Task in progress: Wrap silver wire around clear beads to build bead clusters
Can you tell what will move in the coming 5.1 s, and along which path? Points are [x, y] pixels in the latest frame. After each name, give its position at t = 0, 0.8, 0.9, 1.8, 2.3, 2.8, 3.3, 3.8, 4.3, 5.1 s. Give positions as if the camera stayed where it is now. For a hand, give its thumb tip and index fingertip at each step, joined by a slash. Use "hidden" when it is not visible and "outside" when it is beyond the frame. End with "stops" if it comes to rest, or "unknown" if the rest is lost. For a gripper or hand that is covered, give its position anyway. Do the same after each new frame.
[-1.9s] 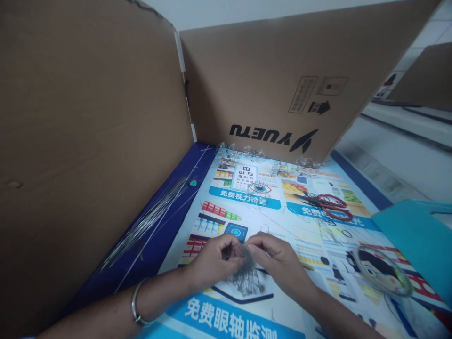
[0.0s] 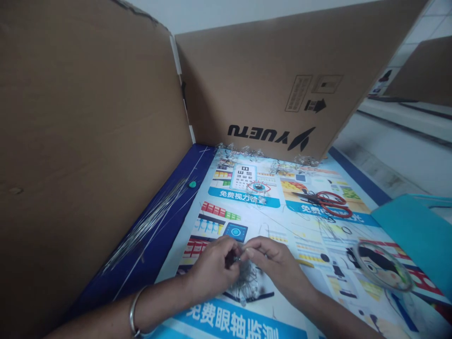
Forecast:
yellow-handled pliers: hidden hidden hidden hidden hidden hidden hidden [283, 272] [294, 269] [264, 255]
left hand: [233, 262]/[237, 261] [230, 263]/[237, 260] [233, 263]/[238, 259] [241, 255]/[242, 261] [238, 255]/[238, 260] [240, 256]/[241, 259] [240, 253]/[242, 259] [237, 250]/[241, 254] [232, 250]/[238, 255] [228, 253]/[234, 260]
right hand: [247, 249]/[243, 255] [248, 246]/[244, 252] [248, 247]/[244, 252] [245, 250]/[243, 256] [248, 251]/[244, 255] [249, 251]/[247, 259] [249, 255]/[247, 261] [298, 292]/[289, 266] [303, 283]/[294, 274] [276, 256]/[268, 257]

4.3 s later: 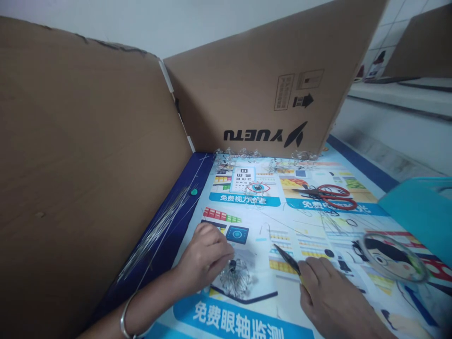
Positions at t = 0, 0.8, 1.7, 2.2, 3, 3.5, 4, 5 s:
yellow-handled pliers: [296, 266] [263, 255] [251, 261] [251, 261] [250, 263] stops
left hand: [229, 252]/[234, 256] [224, 255]/[231, 260] [219, 254]/[226, 260] [220, 254]/[226, 259] [222, 259]/[229, 263] [223, 260]/[230, 264] [224, 263]/[232, 267] [223, 268]/[235, 271]
right hand: [306, 280]/[297, 272] [275, 255]/[267, 256] [260, 260]/[251, 257] [260, 260]/[251, 257] [257, 262]/[249, 258] [257, 265]/[251, 259] [257, 267]/[251, 261] [261, 270]/[255, 266]

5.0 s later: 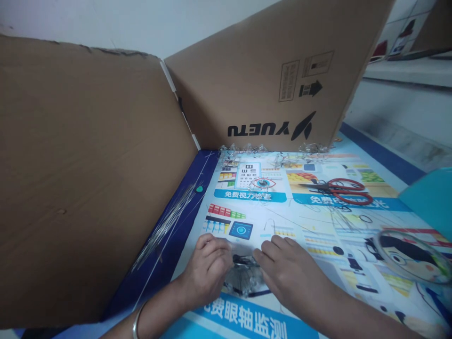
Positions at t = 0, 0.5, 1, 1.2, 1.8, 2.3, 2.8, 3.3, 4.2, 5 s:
clear bead and silver wire cluster: [243, 276] [243, 276] [244, 277] [245, 277] [243, 278] [243, 280] [245, 285] [244, 284] [245, 283] [241, 273]
yellow-handled pliers: [254, 261] [253, 261] [255, 262] [255, 263] [256, 264] [257, 265] [259, 269] [259, 269] [258, 271] [269, 256]
left hand: [224, 262]/[235, 266] [225, 261]/[235, 266] [225, 264]/[237, 268] [225, 265]/[236, 269] [225, 266]/[237, 268] [225, 269]/[236, 274] [230, 281]/[236, 283] [229, 280]/[235, 283] [233, 286]/[235, 287] [226, 259]/[232, 263]
right hand: [263, 265]/[257, 261] [263, 262]/[260, 261] [264, 261]/[264, 265] [266, 265]/[264, 268] [266, 266]/[263, 267] [267, 267]/[265, 273] [268, 272]/[268, 278] [267, 272]/[265, 276] [271, 273]/[265, 275] [277, 260]/[275, 263]

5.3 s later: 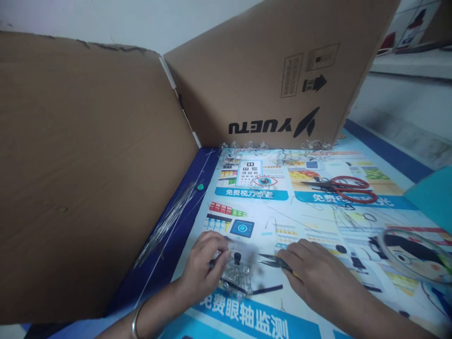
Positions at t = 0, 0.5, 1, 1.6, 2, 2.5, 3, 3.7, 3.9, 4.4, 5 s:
clear bead and silver wire cluster: [237, 273] [237, 275] [249, 265] [247, 268] [248, 273] [249, 276] [248, 281] [245, 276] [246, 276] [248, 273] [249, 271]
yellow-handled pliers: [280, 263] [284, 263] [301, 254] [301, 254] [301, 254] [301, 254] [301, 254] [301, 254] [301, 254] [301, 254] [293, 265]
left hand: [226, 251]/[229, 256] [227, 253]/[232, 260] [237, 242]/[237, 251] [238, 239]/[240, 248] [243, 246]/[251, 245] [243, 249]/[245, 257] [243, 259]/[243, 269] [246, 250]/[243, 257] [246, 247]/[245, 255] [243, 244]/[244, 253] [240, 251]/[244, 256]
right hand: [289, 264]/[282, 263] [288, 262]/[280, 259] [261, 272]/[260, 262] [261, 258]/[256, 262] [261, 258]/[256, 266] [262, 261]/[259, 268] [263, 269]/[259, 273] [259, 265]/[259, 271] [259, 264]/[259, 271] [267, 264]/[260, 262] [303, 269]/[292, 260]

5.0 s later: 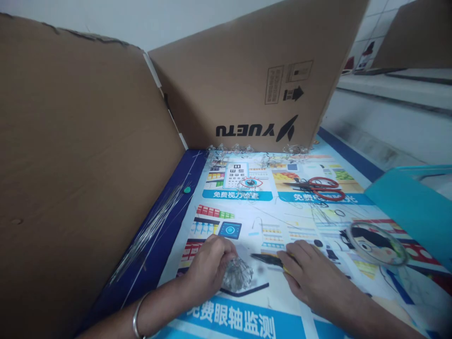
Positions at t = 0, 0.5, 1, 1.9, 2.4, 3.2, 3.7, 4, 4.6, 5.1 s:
clear bead and silver wire cluster: [237, 273] [238, 272] [239, 272] [242, 273] [241, 270] [240, 277] [243, 280] [243, 281] [240, 273] [234, 271]
yellow-handled pliers: [278, 262] [269, 268] [268, 267] [266, 269] [270, 267] [270, 276] [270, 278] [270, 278] [279, 268] [300, 270]
left hand: [229, 253]/[232, 258] [229, 255]/[234, 264] [229, 258]/[235, 269] [230, 267]/[236, 276] [229, 264]/[233, 270] [231, 277]/[233, 283] [238, 282]/[234, 286] [237, 281]/[235, 287] [232, 262]/[235, 271] [228, 250]/[229, 256]
right hand: [287, 266]/[277, 257] [275, 273]/[269, 263] [271, 272]/[266, 263] [273, 277]/[269, 270] [277, 274]/[275, 270] [277, 280]/[274, 278] [277, 279]/[273, 281] [278, 280]/[273, 284] [285, 271]/[278, 270] [303, 272]/[293, 257]

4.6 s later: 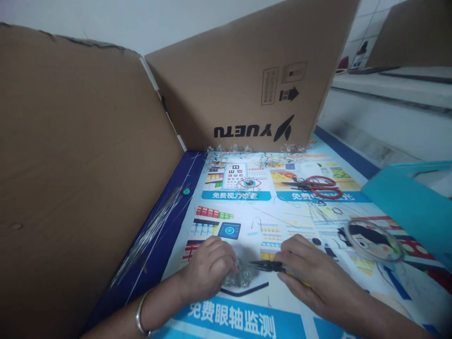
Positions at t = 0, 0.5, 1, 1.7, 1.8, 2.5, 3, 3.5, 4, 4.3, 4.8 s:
clear bead and silver wire cluster: [239, 273] [233, 271] [229, 262] [230, 265] [230, 266] [232, 266] [231, 266] [228, 265] [232, 265] [231, 264] [234, 266]
yellow-handled pliers: [278, 267] [298, 268] [299, 270] [299, 270] [299, 270] [299, 270] [299, 270] [299, 270] [299, 270] [299, 270] hidden
thin silver wire strand: hidden hidden hidden [254, 225] [254, 226] [255, 232] [257, 224] [263, 216] [263, 224] [271, 220] [267, 234]
left hand: [231, 263]/[234, 271] [227, 251]/[228, 257] [223, 239]/[221, 248] [223, 240]/[221, 248] [223, 242]/[223, 249] [223, 242]/[223, 249] [224, 242]/[223, 250] [223, 238]/[219, 248] [224, 240]/[221, 250] [224, 242]/[221, 251] [227, 244]/[224, 253]
right hand: [284, 270]/[277, 269] [302, 271]/[292, 256] [268, 227]/[266, 226] [265, 224]/[256, 225] [266, 227]/[257, 226] [266, 239]/[258, 237] [267, 232]/[264, 236] [275, 233]/[278, 240] [275, 246]/[269, 247] [286, 235]/[283, 246] [282, 252]/[280, 259]

